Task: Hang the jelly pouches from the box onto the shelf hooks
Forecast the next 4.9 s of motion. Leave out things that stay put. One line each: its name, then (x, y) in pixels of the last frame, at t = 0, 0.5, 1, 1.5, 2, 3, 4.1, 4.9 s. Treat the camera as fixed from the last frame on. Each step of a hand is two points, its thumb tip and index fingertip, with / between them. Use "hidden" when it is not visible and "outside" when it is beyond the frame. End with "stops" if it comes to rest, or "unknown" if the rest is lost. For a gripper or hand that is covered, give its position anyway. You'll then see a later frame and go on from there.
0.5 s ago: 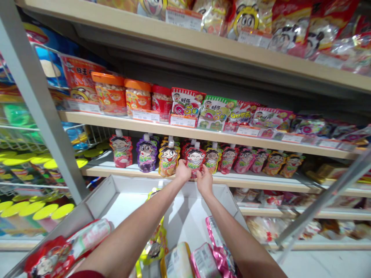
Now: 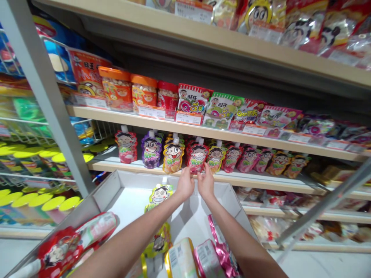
red jelly pouch: (70, 246) (70, 246) (70, 246) (70, 259) (96, 233) (103, 196) (122, 151) (123, 147)
left hand: (191, 178)/(194, 166) (188, 177)/(190, 166) (130, 211)/(138, 200) (91, 229)/(97, 223) (99, 223)/(106, 220) (92, 192)/(104, 189) unknown
right hand: (199, 172)/(203, 162) (196, 176)/(196, 164) (165, 231)/(156, 217) (78, 270)/(84, 245) (98, 238)/(87, 234) (118, 191)/(116, 190) (132, 153)/(128, 155) (132, 215)/(127, 201)

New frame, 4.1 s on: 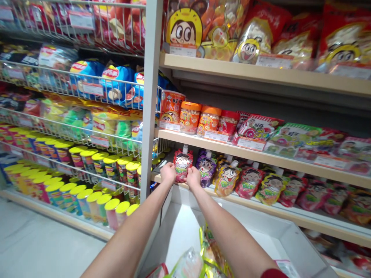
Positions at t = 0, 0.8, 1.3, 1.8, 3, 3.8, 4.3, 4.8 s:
green jelly pouch: (187, 266) (187, 266) outside (209, 232) (235, 241) (226, 218) (217, 214) (184, 175)
right hand: (189, 169)/(185, 170) (203, 235)/(196, 219) outside/(192, 275) (227, 246)/(218, 249) (245, 234)/(240, 241) (237, 218)/(231, 220) (227, 216)/(221, 217) (192, 178)/(190, 182)

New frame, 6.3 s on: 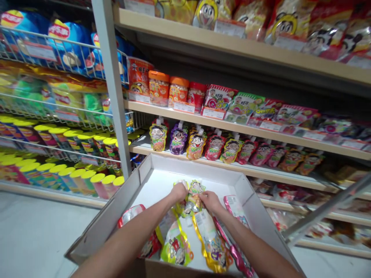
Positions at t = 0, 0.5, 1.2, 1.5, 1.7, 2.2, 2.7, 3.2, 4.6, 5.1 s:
green jelly pouch: (195, 195) (187, 187) (158, 157) (152, 142) (155, 140) (157, 138) stops
green jelly pouch: (184, 207) (184, 207) (184, 207) (184, 207) (184, 207) (184, 207) (184, 207) (182, 200) (184, 188) (185, 185)
left hand: (188, 193)/(188, 199) (178, 191)/(176, 192) (149, 163)/(148, 164) (147, 150)/(147, 150) (147, 148)/(148, 148) (150, 144)/(150, 145) (163, 164)/(164, 160) (174, 203)/(177, 198) (178, 184)/(179, 184) (186, 185)/(185, 180)
right hand: (199, 195)/(199, 200) (191, 192)/(189, 193) (163, 163)/(164, 159) (159, 149)/(158, 146) (160, 147)/(159, 144) (162, 144)/(162, 143) (183, 172)/(182, 165) (191, 201)/(187, 196) (195, 182)/(191, 188) (187, 190)/(187, 182)

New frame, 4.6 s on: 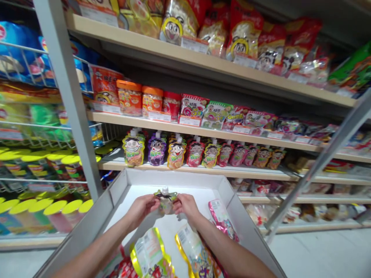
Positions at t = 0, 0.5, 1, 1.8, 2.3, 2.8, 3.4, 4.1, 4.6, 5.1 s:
green jelly pouch: (166, 202) (166, 199) (167, 203) (148, 178) (132, 156) (132, 150) stops
orange jelly pouch: (194, 253) (194, 253) (194, 253) (194, 253) hidden hidden hidden (190, 242) (179, 202) (168, 197)
left hand: (158, 199)/(159, 199) (168, 199)/(166, 193) (167, 209)/(167, 205) (140, 188)/(143, 183) (127, 164)/(128, 161) unknown
right hand: (177, 194)/(173, 201) (169, 204)/(169, 195) (167, 208)/(167, 202) (148, 187)/(149, 183) (134, 163)/(136, 161) (136, 162)/(141, 156) (178, 207)/(175, 199) (187, 219)/(184, 217) (188, 194)/(188, 196) (181, 206)/(181, 198)

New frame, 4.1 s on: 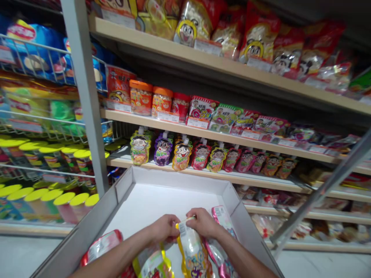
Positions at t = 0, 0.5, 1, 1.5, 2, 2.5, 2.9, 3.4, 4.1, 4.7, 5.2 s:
orange jelly pouch: (192, 249) (183, 206) (173, 199) (182, 201) (172, 197) (179, 185) (183, 157) (181, 155) stops
left hand: (183, 233)/(181, 229) (176, 197)/(181, 217) (174, 210)/(177, 198) (184, 207)/(185, 200) (172, 193)/(175, 195) (177, 183)/(176, 188) (177, 161)/(179, 163) (176, 159)/(176, 160) (177, 161)/(176, 160) (176, 163)/(175, 157) (158, 226)/(163, 223)
right hand: (190, 223)/(187, 221) (193, 198)/(192, 200) (185, 209)/(185, 202) (184, 204)/(183, 202) (176, 199)/(178, 197) (181, 187)/(180, 185) (185, 164)/(184, 163) (184, 161)/(184, 159) (185, 164)/(185, 159) (187, 164)/(188, 158) (175, 231)/(168, 224)

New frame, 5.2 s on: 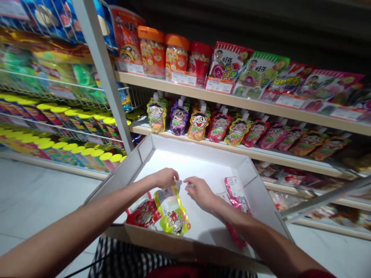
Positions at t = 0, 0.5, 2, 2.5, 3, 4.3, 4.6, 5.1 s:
green jelly pouch: (171, 211) (171, 216) (185, 171) (150, 128) (153, 118) stops
red jelly pouch: (142, 212) (142, 212) (142, 212) (142, 212) (142, 212) (141, 208) (158, 193) (196, 185)
left hand: (174, 183)/(179, 181) (169, 191)/(168, 191) (180, 168)/(182, 171) (144, 122)/(148, 126) (146, 114)/(150, 117) (144, 181)/(137, 184) (155, 172)/(150, 173) (188, 191)/(199, 174)
right hand: (188, 188)/(183, 183) (181, 210)/(177, 200) (187, 177)/(187, 173) (154, 128)/(155, 125) (156, 118)/(157, 117) unknown

